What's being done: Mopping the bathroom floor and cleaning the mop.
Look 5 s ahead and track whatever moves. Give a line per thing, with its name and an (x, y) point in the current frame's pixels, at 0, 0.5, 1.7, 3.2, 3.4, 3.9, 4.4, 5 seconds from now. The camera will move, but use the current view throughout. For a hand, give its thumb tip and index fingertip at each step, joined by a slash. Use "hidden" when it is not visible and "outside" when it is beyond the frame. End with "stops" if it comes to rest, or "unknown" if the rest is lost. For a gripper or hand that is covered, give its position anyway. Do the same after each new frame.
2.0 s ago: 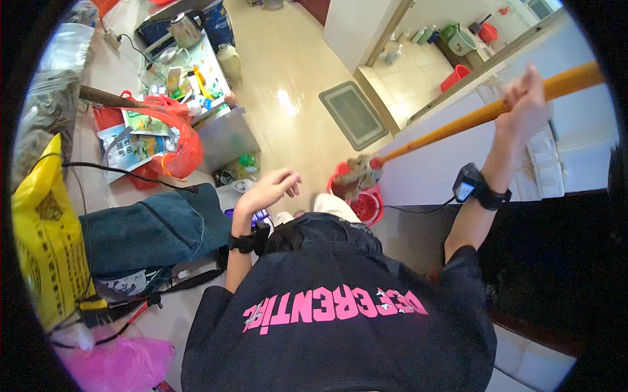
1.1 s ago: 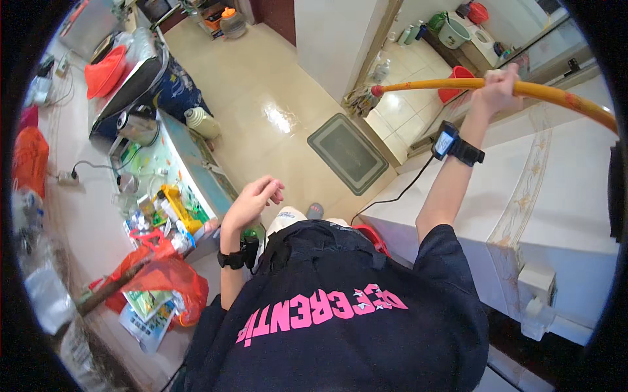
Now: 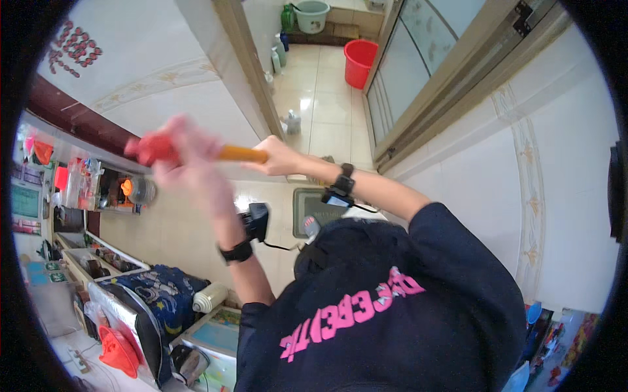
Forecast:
wooden-handled string mop: (257, 156) (311, 172) (253, 161) (233, 152) (225, 128) (265, 102) (264, 105) (259, 174)
left hand: (173, 127)/(178, 123) (119, 219)/(146, 242) (76, 206)/(98, 230) (111, 154)/(126, 163) (171, 93)/(141, 92) (230, 116)/(233, 116) (206, 202)/(214, 202) (130, 227)/(135, 225)
right hand: (247, 169)/(257, 164) (278, 199)/(276, 199) (245, 188)/(241, 187) (242, 171)/(243, 167) (240, 148)/(243, 139) (258, 99)/(269, 95) (264, 103)/(270, 94) (290, 76)/(292, 76)

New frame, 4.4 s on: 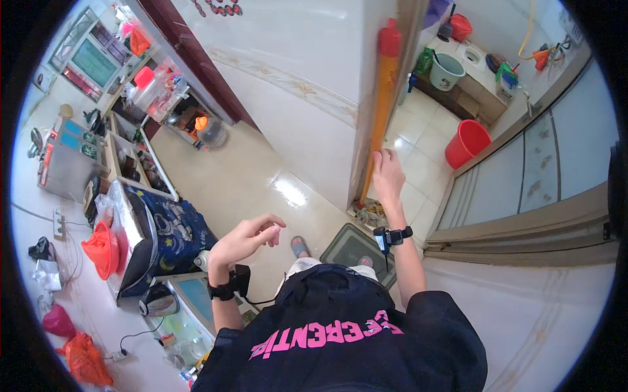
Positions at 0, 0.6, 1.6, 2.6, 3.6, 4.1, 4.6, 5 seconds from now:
wooden-handled string mop: (374, 157) (330, 207) hidden (305, 190) (365, 215) (348, 194) (321, 268) (329, 310)
left hand: (278, 229)/(284, 228) (186, 179)/(192, 179) (190, 12)/(183, 8) (179, 98)/(188, 97) (305, 104)/(289, 117) (297, 103)/(289, 126) (336, 269)/(346, 250) (353, 300)/(350, 289)
right hand: (375, 156)/(384, 149) (412, 145)/(412, 143) (443, 203)/(448, 202) (428, 146)/(443, 145) (422, 265)/(407, 280) (375, 320)/(397, 296) (269, 338)/(281, 342) (286, 379)/(298, 382)

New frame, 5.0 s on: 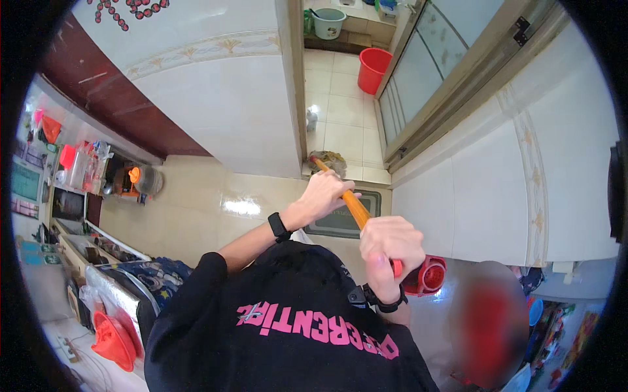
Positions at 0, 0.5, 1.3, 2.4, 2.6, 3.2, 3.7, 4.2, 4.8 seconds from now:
wooden-handled string mop: (345, 194) (343, 142) (364, 84) (361, 66) (369, 103) (376, 155) (360, 87) (348, 57) (372, 143)
left hand: (358, 195)/(349, 189) (348, 166)/(348, 164) (355, 141)/(353, 136) (319, 134)/(313, 139) (346, 142)/(341, 146) (361, 157)/(358, 161) (288, 94)/(281, 93) (298, 147)/(297, 151) (268, 77)/(262, 70)
right hand: (364, 258)/(377, 260) (336, 187)/(344, 193) (398, 124)/(398, 129) (376, 109)/(371, 109) (408, 171)/(404, 170) (434, 256)/(442, 251) (403, 132)/(408, 136) (354, 66)/(357, 68) (417, 238)/(420, 230)

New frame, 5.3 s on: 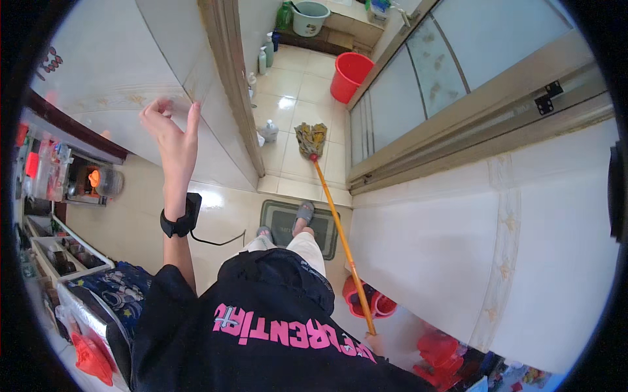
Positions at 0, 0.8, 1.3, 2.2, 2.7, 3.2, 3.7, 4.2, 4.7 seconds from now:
wooden-handled string mop: (334, 211) (318, 65) (311, 50) (335, 111) (306, 46) (311, 85) (322, 103) (304, 47) (325, 124)
left hand: (194, 103)/(167, 97) (189, 116)/(161, 109) (181, 124)/(155, 120) (140, 141)/(123, 138) (149, 151)/(130, 153) (146, 147)/(128, 151) (146, 162)/(128, 170) (152, 130)/(133, 138) (157, 137)/(138, 148)
right hand: (365, 332)/(369, 336) (321, 110)/(326, 107) (305, 73)/(311, 70) (364, 192)/(366, 187) (312, 72)/(312, 73) (324, 154)/(330, 149) (353, 185)/(357, 181) (307, 74)/(309, 74) (363, 225)/(361, 229)

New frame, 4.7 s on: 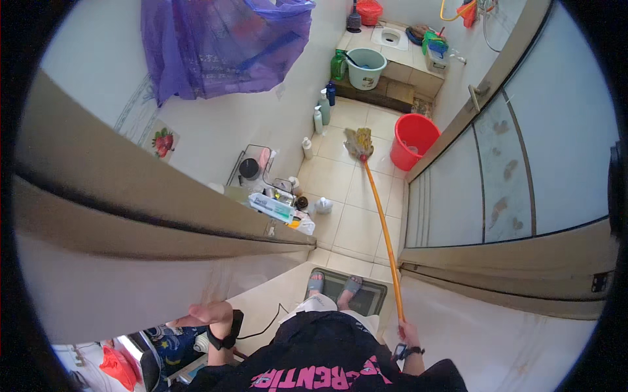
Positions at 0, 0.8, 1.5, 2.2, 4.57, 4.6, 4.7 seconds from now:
wooden-handled string mop: (380, 211) (380, 133) (377, 126) (388, 147) (360, 175) (355, 175) (345, 175)
left hand: (193, 309)/(178, 309) (197, 312)/(182, 314) (195, 314)/(180, 316) (194, 313)/(179, 314) (209, 293)/(197, 292) (209, 292)/(198, 291) (215, 290)/(202, 293)
right hand: (401, 320)/(398, 323) (405, 184)/(410, 181) (403, 163)/(407, 164) (429, 199)/(431, 194) (392, 222)/(391, 211) (381, 219)/(380, 207) (365, 231)/(366, 214)

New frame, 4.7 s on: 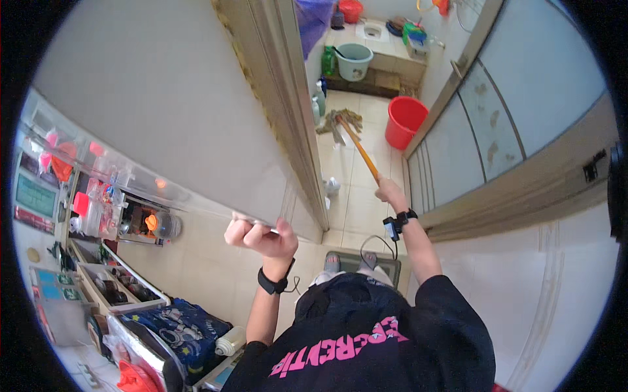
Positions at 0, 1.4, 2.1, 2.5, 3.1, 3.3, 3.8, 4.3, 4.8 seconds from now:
wooden-handled string mop: (357, 144) (430, 310) (349, 246) (356, 233) (401, 234) (396, 235) (359, 249) (388, 247) (412, 241)
left hand: (283, 218)/(266, 227) (429, 340)/(432, 332) (295, 315)/(295, 301) (243, 268)/(253, 279) (354, 220)/(356, 229) (365, 235)/(361, 253) (378, 359)/(333, 340) (372, 299)/(349, 300) (411, 276)/(386, 288)
right hand: (382, 192)/(379, 177) (436, 359)/(437, 349) (341, 252)/(344, 233) (327, 237)/(330, 233) (379, 239)/(378, 237) (378, 240)/(379, 240) (339, 239)/(343, 240) (358, 252)/(360, 250) (381, 250)/(384, 249)

